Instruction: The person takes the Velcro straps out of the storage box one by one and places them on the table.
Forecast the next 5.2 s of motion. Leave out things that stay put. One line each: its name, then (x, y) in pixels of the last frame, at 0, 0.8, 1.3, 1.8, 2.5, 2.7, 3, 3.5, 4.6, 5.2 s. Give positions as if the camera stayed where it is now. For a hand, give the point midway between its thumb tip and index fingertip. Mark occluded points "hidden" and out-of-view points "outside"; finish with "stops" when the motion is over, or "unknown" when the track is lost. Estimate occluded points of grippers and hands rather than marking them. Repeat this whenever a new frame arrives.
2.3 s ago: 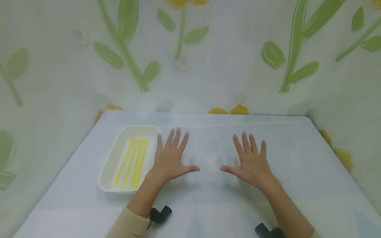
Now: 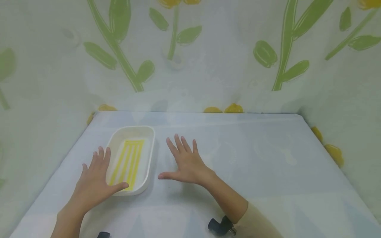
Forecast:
white storage box: (127, 159) (125, 160) (125, 160) (126, 160) (132, 159) (134, 159) (137, 159) (143, 159) (158, 156) (166, 156)
left hand: (116, 167) (98, 172) (99, 171) (101, 171) (108, 172) (109, 172) (114, 172) (121, 172) (136, 169) (145, 168)

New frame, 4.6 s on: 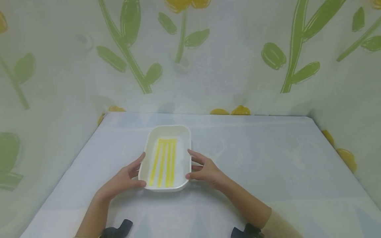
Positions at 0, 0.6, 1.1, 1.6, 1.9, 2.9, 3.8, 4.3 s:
white storage box: (166, 157) (173, 157) (179, 157) (188, 157) (192, 157) (205, 162) (209, 164) (209, 164)
left hand: (144, 169) (153, 168) (159, 168) (167, 168) (171, 168) (182, 171) (183, 168) (186, 162)
right hand: (185, 164) (193, 163) (199, 163) (207, 165) (212, 165) (226, 171) (232, 171) (234, 162)

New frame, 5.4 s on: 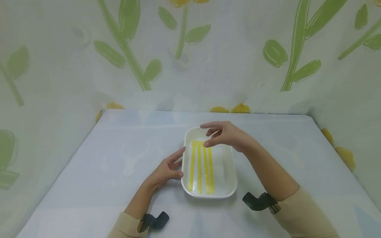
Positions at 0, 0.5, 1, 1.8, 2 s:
right hand: (201, 136) (197, 130) (192, 138) (192, 147) (192, 148)

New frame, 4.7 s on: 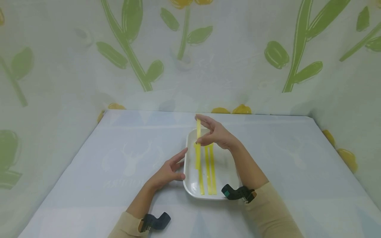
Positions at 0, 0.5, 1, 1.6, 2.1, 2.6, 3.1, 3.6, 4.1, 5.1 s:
yellow Velcro strap: (198, 144) (203, 143) (214, 140) (228, 140) (243, 142) (249, 156) (249, 166) (247, 168) (245, 167) (243, 168)
right hand: (196, 128) (200, 125) (211, 123) (227, 124) (240, 127) (245, 141) (245, 152) (243, 154) (241, 154) (240, 159)

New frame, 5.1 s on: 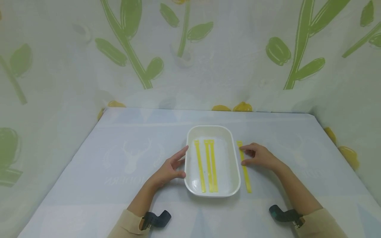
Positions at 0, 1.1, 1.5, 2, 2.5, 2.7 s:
right hand: (240, 157) (237, 141) (230, 132) (213, 130) (201, 131) (198, 133)

